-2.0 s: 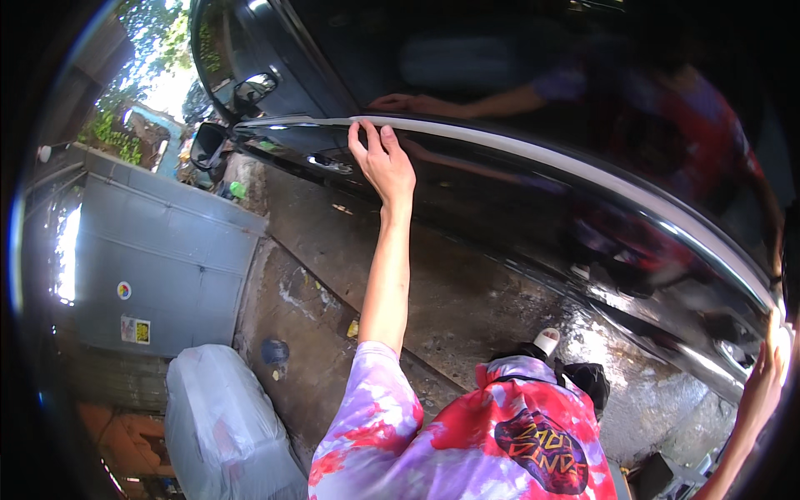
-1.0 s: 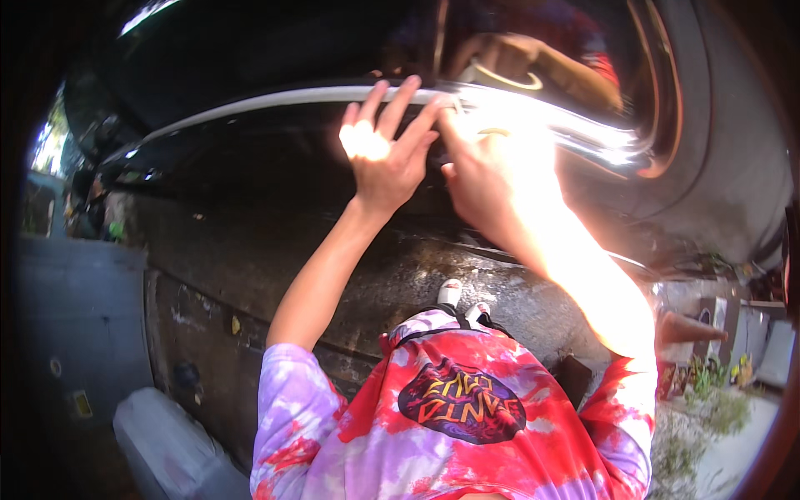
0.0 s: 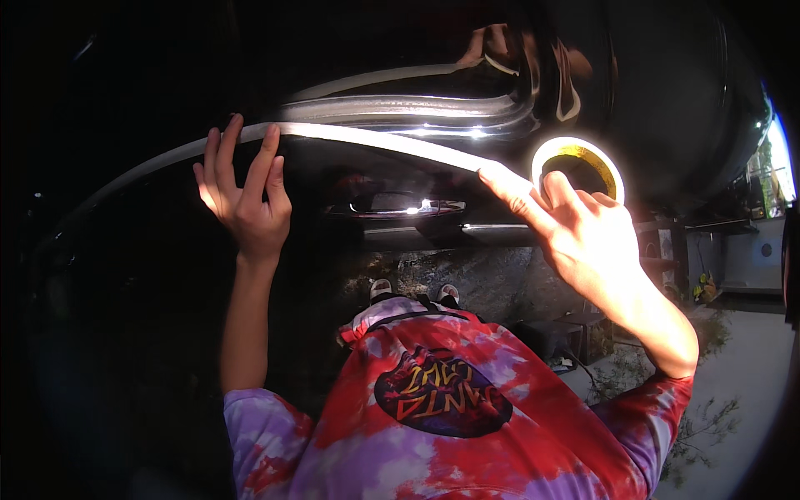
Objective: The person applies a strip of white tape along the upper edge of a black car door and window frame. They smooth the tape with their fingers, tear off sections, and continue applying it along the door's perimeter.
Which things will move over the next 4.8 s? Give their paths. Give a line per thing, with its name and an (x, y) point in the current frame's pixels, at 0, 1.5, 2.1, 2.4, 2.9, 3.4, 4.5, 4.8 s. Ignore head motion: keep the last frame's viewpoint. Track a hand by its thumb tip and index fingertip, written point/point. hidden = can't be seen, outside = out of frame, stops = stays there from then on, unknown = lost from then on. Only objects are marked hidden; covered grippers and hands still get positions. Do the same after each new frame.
roll of white masking tape: (578, 179) (608, 167) (604, 164) (598, 164) (601, 163) (600, 157) (611, 146) (611, 149)
left hand: (273, 156)/(279, 128) (442, 89)/(463, 77) (532, 82)/(531, 80) (527, 90)/(531, 84) (498, 76)/(497, 73) (512, 100)/(513, 85) (493, 105)/(499, 89) (492, 107)/(494, 101)
right hand: (550, 212)/(494, 177) (579, 182)/(552, 124) (565, 175)/(545, 115) (560, 184)/(540, 132) (571, 186)/(547, 131) (564, 175)/(539, 120) (576, 176)/(545, 132) (583, 181)/(552, 137)

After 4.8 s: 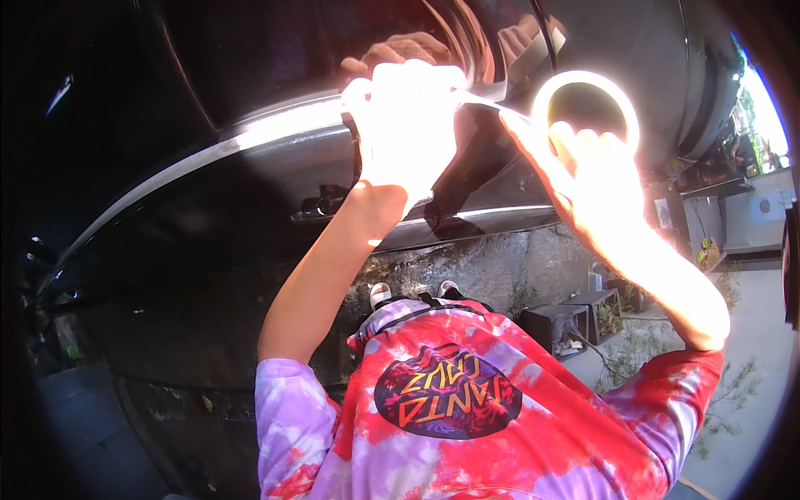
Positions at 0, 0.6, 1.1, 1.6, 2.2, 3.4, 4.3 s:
roll of white masking tape: (585, 120) (583, 117) (574, 114) (585, 96) (581, 85) (622, 109) (614, 196)
left hand: (447, 94)/(448, 87) (453, 108)/(455, 89) (448, 117)/(453, 97) (458, 110)/(460, 93) (473, 107)/(466, 82) (518, 91)/(519, 79) (509, 88)/(513, 79)
right hand: (559, 160)/(516, 116) (551, 153)/(526, 109) (549, 152)/(521, 109) (548, 136)/(528, 101) (557, 123)/(512, 81) (552, 111)/(546, 86) (587, 205)/(598, 205)

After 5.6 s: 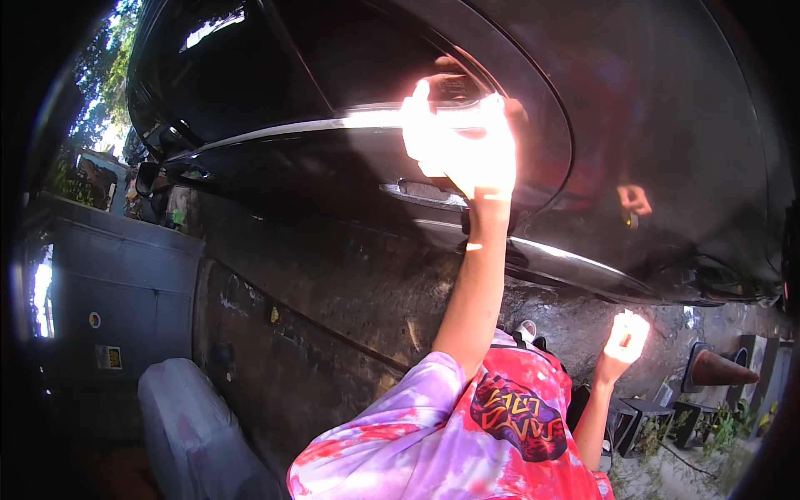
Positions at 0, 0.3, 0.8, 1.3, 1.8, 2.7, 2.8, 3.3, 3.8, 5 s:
roll of white masking tape: (628, 330) (629, 331) (625, 326) (619, 330) (614, 322) (430, 285) (389, 279) (315, 237) (211, 170) (137, 35)
left hand: (494, 99)/(444, 86) (488, 93)/(401, 76) (521, 170)/(493, 126) (529, 149)/(497, 104) (476, 155)/(452, 117) (437, 317)/(427, 273) (408, 309)/(390, 263) (312, 235)/(317, 232) (206, 167)/(206, 166) (141, 61)/(142, 63)
right hand: (621, 320)/(624, 321) (622, 319)/(624, 319) (618, 315)/(621, 314) (612, 317)/(616, 317) (606, 312)/(609, 312) (424, 277)/(451, 238) (386, 278)/(388, 233) (317, 256)/(291, 217) (221, 178)/(195, 166) (144, 36)/(138, 38)

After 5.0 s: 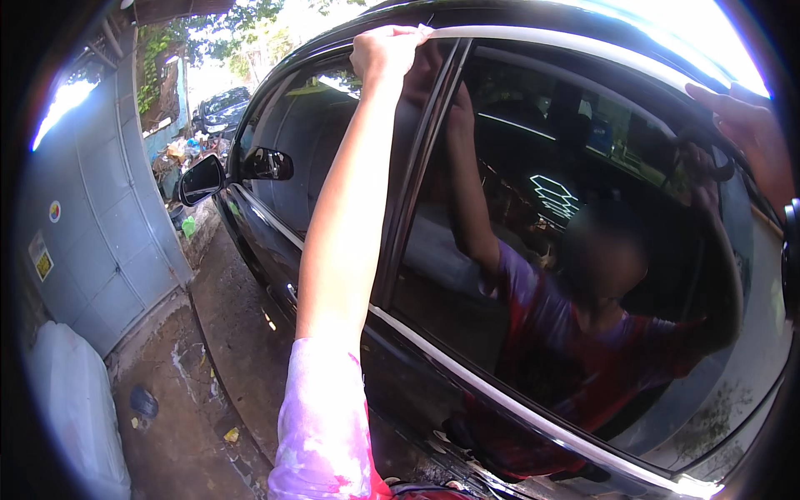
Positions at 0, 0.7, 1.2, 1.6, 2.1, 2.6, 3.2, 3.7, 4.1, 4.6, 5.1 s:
left hand: (426, 29)/(414, 33) (418, 17)/(416, 18) (423, 21)/(423, 22) (430, 26)/(431, 25) (429, 23)/(427, 24) (431, 28)/(427, 18) (430, 44)/(451, 22) (426, 48)/(450, 25) (426, 49)/(449, 24) (426, 46)/(448, 24) (436, 46)/(462, 21)
right hand: (707, 106)/(681, 69) (716, 119)/(691, 87) (737, 120)/(712, 92) (740, 126)/(710, 97) (740, 136)/(714, 108) (726, 153)/(704, 124) (738, 133)/(715, 104) (757, 125)/(718, 78) (750, 108)/(714, 68) (739, 113)/(708, 81) (740, 125)/(713, 93)

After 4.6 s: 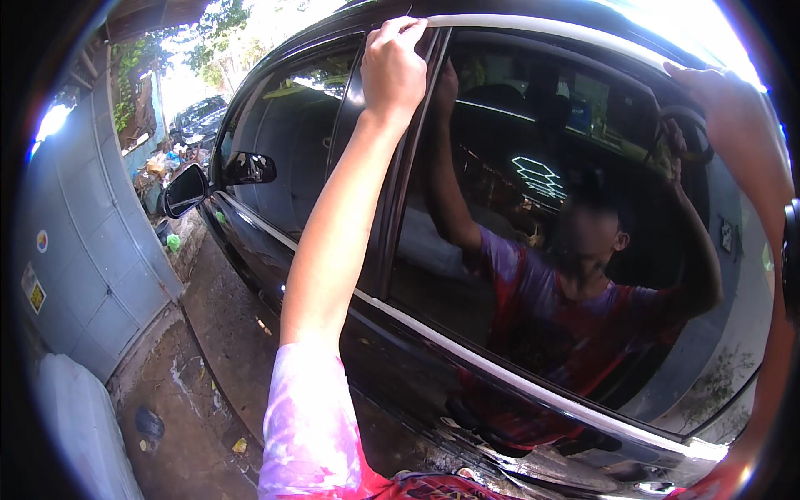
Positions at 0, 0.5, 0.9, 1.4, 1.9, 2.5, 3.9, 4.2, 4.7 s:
left hand: (403, 40)/(424, 18) (414, 40)/(438, 15) (406, 43)/(425, 20) (408, 43)/(424, 21) (405, 42)/(423, 18) (414, 41)/(432, 15) (479, 45)/(463, 15) (494, 49)/(478, 21) (500, 45)/(482, 17)
right hand: (712, 88)/(680, 59) (714, 99)/(686, 70) (717, 86)/(683, 52) (706, 86)/(672, 56) (710, 101)/(675, 68) (711, 111)/(680, 72) (701, 100)/(671, 68) (703, 97)/(672, 62) (698, 85)/(671, 67)

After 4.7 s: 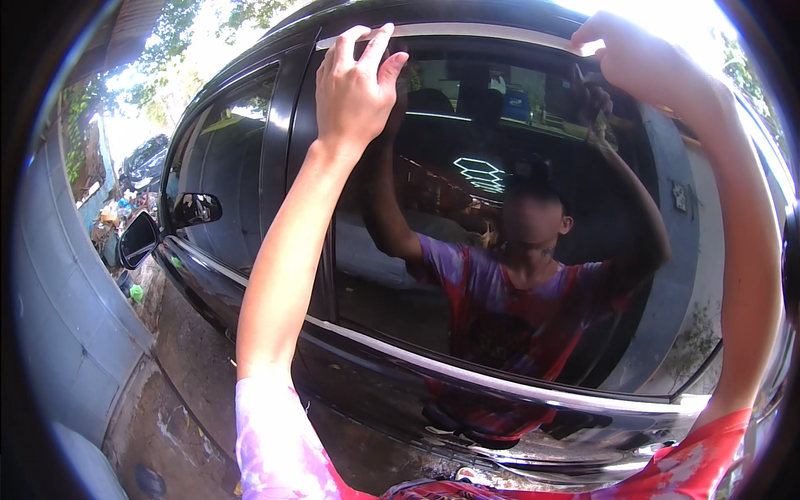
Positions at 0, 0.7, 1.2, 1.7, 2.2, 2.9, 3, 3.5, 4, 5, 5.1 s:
roll of white masking tape: hidden (667, 95) (563, 67) hidden hidden hidden hidden hidden hidden (665, 104) (664, 103)
left hand: (405, 53)/(387, 29) (502, 46)/(495, 28) (460, 52)/(471, 39) (345, 79)/(365, 55) (350, 82)/(373, 54) (389, 76)/(412, 54) (391, 76)/(416, 52) (403, 75)/(426, 52) (514, 90)/(536, 71) (433, 51)/(432, 47) (484, 62)/(484, 55)
right hand: (618, 54)/(588, 41) (633, 73)/(605, 53) (499, 33)/(470, 14) (452, 25)/outside (623, 75)/(601, 69) (613, 93)/(598, 89) (605, 92)/(594, 90) (608, 93)/(609, 96) (616, 102)/(627, 105) (605, 97)/(624, 100) (603, 94)/(622, 97)

